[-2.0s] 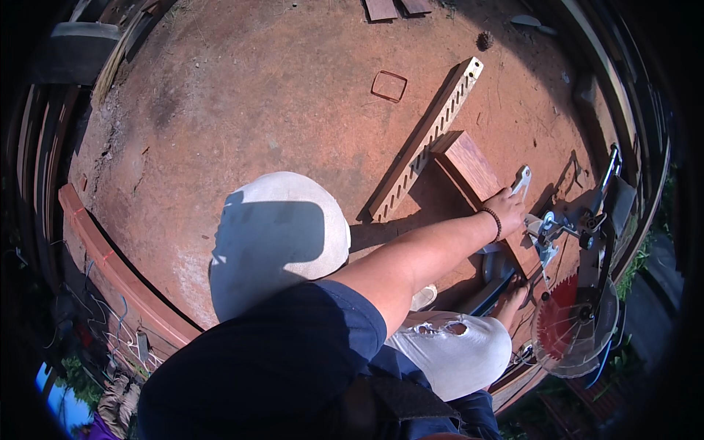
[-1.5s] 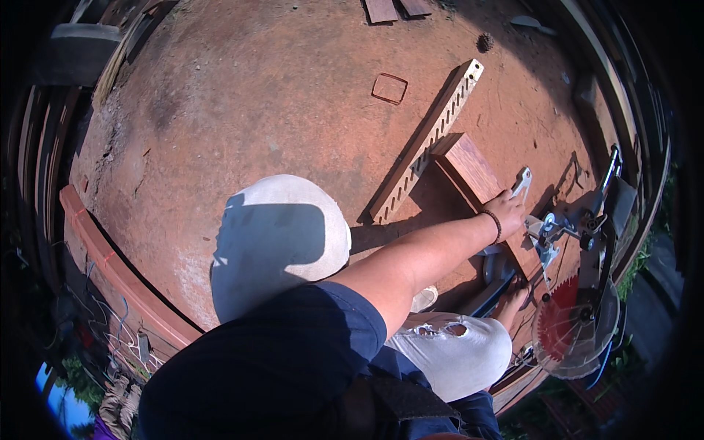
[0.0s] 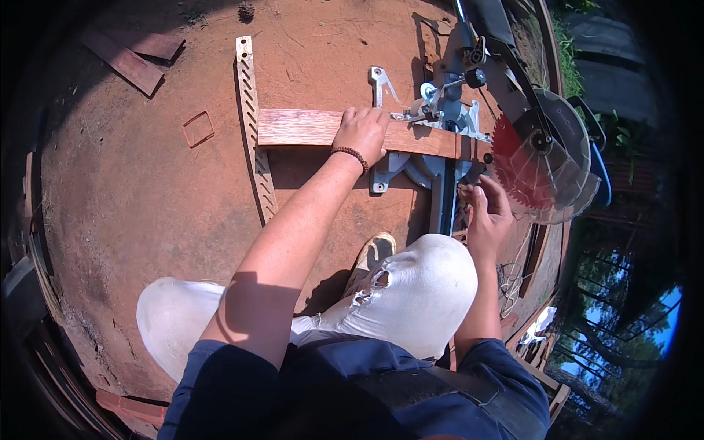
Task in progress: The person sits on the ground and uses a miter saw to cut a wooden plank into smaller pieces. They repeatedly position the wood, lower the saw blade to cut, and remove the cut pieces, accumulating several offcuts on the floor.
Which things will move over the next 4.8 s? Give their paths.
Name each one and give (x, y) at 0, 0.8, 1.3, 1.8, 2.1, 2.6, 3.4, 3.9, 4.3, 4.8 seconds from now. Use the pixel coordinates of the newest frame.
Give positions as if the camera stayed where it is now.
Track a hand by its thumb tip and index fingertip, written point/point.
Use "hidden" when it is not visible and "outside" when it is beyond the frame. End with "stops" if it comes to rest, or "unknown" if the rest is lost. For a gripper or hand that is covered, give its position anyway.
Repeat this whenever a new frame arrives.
thin reddish wooden plank: (368, 132) (408, 145) (409, 146) (405, 144) (408, 145) (402, 146) (404, 147) (415, 146) stops
miter saw with blue handle and red blade: (533, 143) (509, 182) (505, 188) (504, 183) (506, 185) hidden hidden (508, 179) stops
left hand: (385, 150)/(391, 120) (363, 159)/(377, 124) (359, 160)/(374, 124) (365, 162)/(376, 122) (383, 145)/(362, 115) (393, 142)/(362, 132) (392, 139)/(370, 121) (434, 108)/(418, 96) (441, 115)/(428, 99) (431, 115)/(430, 95)
right hand: (491, 196)/(495, 185) (574, 231)/(581, 222) (566, 245)/(577, 237) stops

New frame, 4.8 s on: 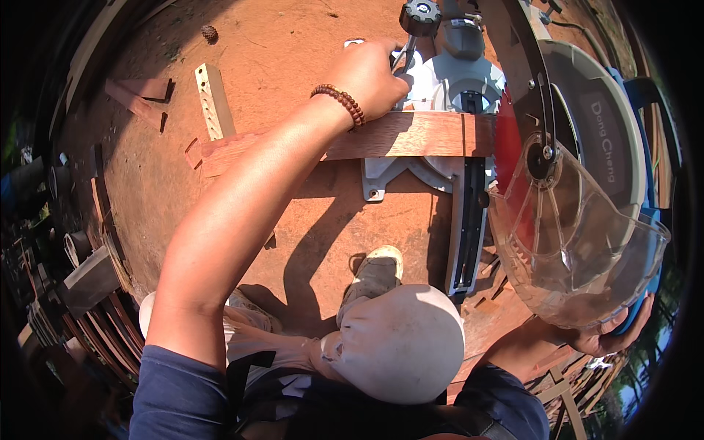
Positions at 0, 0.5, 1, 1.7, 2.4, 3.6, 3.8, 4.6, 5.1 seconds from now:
thin reddish wooden plank: (361, 140) (361, 140) (361, 140) (350, 132) (213, 175) (206, 214) (206, 214) (209, 211) (198, 201)
miter saw with blue handle and red blade: (558, 163) (572, 175) (587, 185) (624, 344) hidden hidden hidden hidden hidden
metal hold-down clamp with black knob: (407, 57) (436, 67) (436, 72) (416, 77) (416, 77) (446, 109) (449, 107) (454, 113) (431, 111)
left hand: (400, 80)/(396, 52) (414, 89)/(420, 67) (426, 89)/(424, 68) (321, 156)/(324, 109) (184, 231)/(168, 203) (214, 255)/(197, 248) (215, 253)/(198, 246) (219, 248)/(201, 241) (184, 203)/(174, 196)
right hand: (633, 315)/(649, 303) (631, 312)/(651, 298) (629, 309)/(650, 299) (642, 312)/(666, 295) (483, 189)/(504, 155) (448, 122)/(448, 108) (448, 122)/(451, 107) (440, 126)/(452, 102) (490, 147)/(493, 127)

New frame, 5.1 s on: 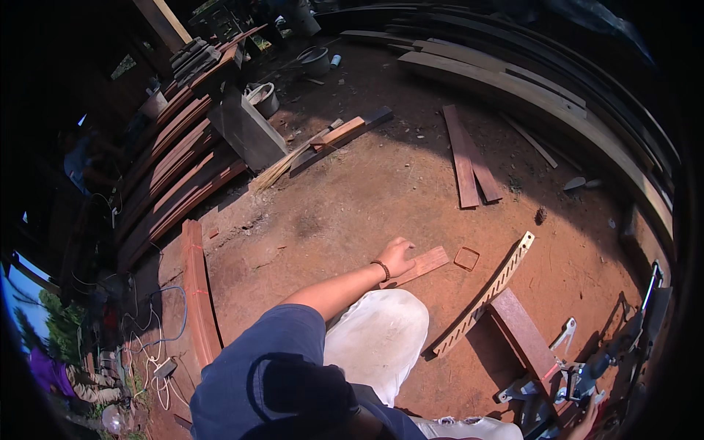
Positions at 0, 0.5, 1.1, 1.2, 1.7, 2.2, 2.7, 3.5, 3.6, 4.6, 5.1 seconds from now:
thin reddish wooden plank: (412, 268) (426, 263) stops
left hand: (416, 261)/(413, 246) (488, 351)/(505, 337) (486, 352)/(497, 341) (489, 351)/(500, 339) (487, 345)/(497, 334) (489, 346)/(497, 335) (485, 342)/(495, 331) (475, 341)/(487, 332) (474, 341)/(485, 331) (493, 345)/(510, 329) (514, 361)/(546, 342)
right hand: (580, 414)/(587, 407) (588, 395)/(600, 388) (586, 399)/(599, 391) (587, 402)/(599, 396) (588, 399)/(597, 395) (587, 401)/(598, 396) (587, 401)/(601, 387) (586, 397)/(594, 401) (585, 398)/(594, 398) (574, 408)/(586, 407) (540, 408)/(535, 410)

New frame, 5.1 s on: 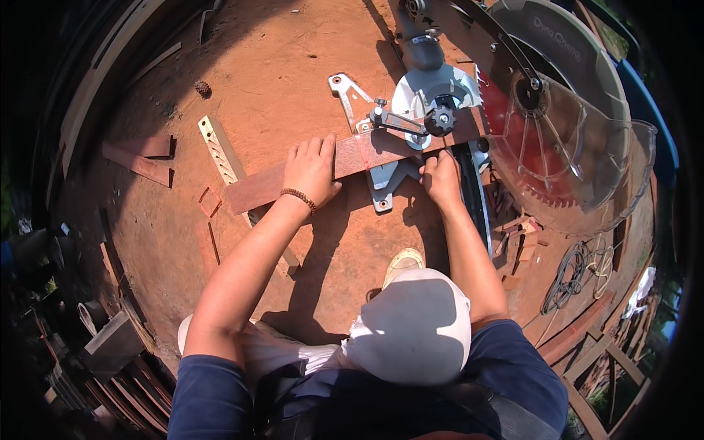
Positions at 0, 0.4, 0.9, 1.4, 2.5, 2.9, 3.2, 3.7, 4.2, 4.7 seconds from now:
thin reddish wooden plank: (208, 247) (208, 247) (208, 247) (208, 247) (208, 247) (208, 247) (207, 265) (196, 263) (337, 223) (347, 177)
metal hold-down clamp with black knob: (412, 124) (406, 124) (409, 115) (425, 114) (421, 108) (412, 106) (403, 113) (403, 126) stops
left hand: (334, 185)/(330, 135) (370, 167)/(368, 126) (386, 155)/(380, 129) (410, 205)/(412, 190) (415, 224)/(419, 210) (333, 130)/(331, 113) (209, 264)/(194, 257) (224, 320)/(209, 318) (279, 250)/(284, 216) (329, 184)/(327, 171)
right hand: (430, 157)/(430, 163) (438, 130)/(430, 108) (451, 114)/(454, 97) (457, 110)/(475, 102) (461, 94)/(477, 98) (433, 94)/(447, 86) (418, 89)/(440, 77) (377, 229)/(380, 209) (385, 195)/(371, 179) (439, 134)/(423, 136)

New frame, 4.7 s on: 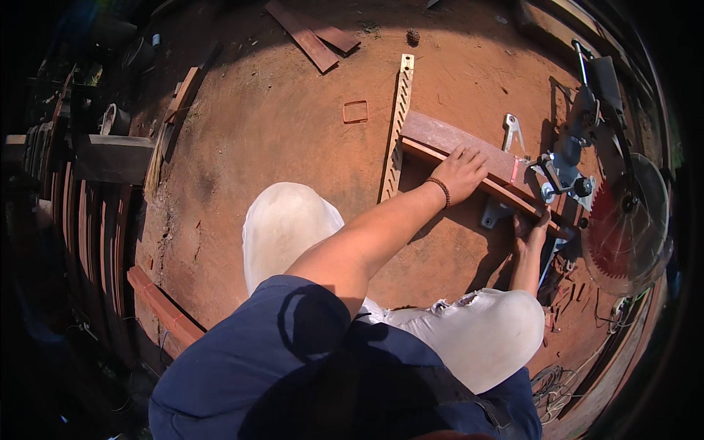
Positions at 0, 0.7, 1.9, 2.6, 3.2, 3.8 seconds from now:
thin reddish wooden plank: (484, 185) (486, 181) (499, 189) (496, 181) stops
miter saw with blue handle and red blade: (620, 205) (620, 205) (620, 205) (620, 205) (605, 231) (602, 232)
left hand: (476, 178)/(480, 169) (482, 171)/(495, 156) (476, 172)/(496, 164) (456, 167)/(487, 168) stops
right hand: (548, 207)/(533, 202) (557, 198)/(539, 194) (552, 204)/(534, 203) (651, 275)/(659, 272) (637, 299)/(642, 294) (631, 301)/(636, 296)

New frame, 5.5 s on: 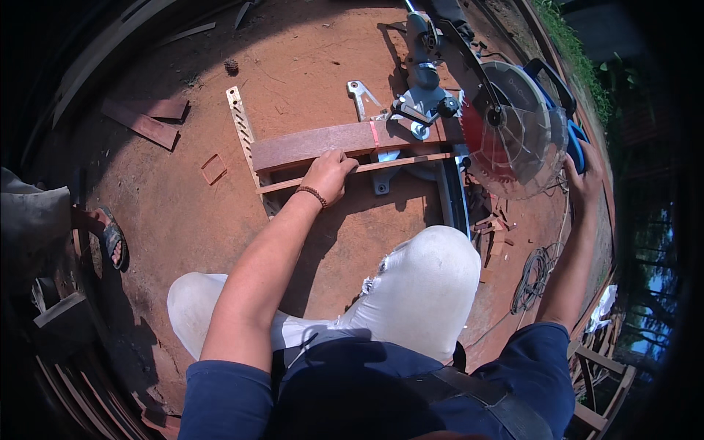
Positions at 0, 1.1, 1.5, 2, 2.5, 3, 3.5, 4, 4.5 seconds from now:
thin reddish wooden plank: (363, 168) (332, 209) stops
miter saw with blue handle and red blade: (504, 119) (504, 111) (506, 103) (508, 87) (497, 93) (487, 120) (490, 147) (484, 151) (483, 151)
left hand: (333, 178)/(347, 168) (368, 166)/(362, 129) (382, 156)/(367, 126) (386, 153)/(375, 121) (377, 144)/(367, 114) (379, 149)/(370, 120) stops
right hand: (560, 150)/(571, 137) (602, 137)/(602, 109) (595, 129)/(599, 101) (583, 102)/(583, 89) (575, 119)/(576, 106) (556, 166)/(563, 151) (549, 204)/(555, 183) (537, 210)/(546, 196) (530, 213)/(541, 198)

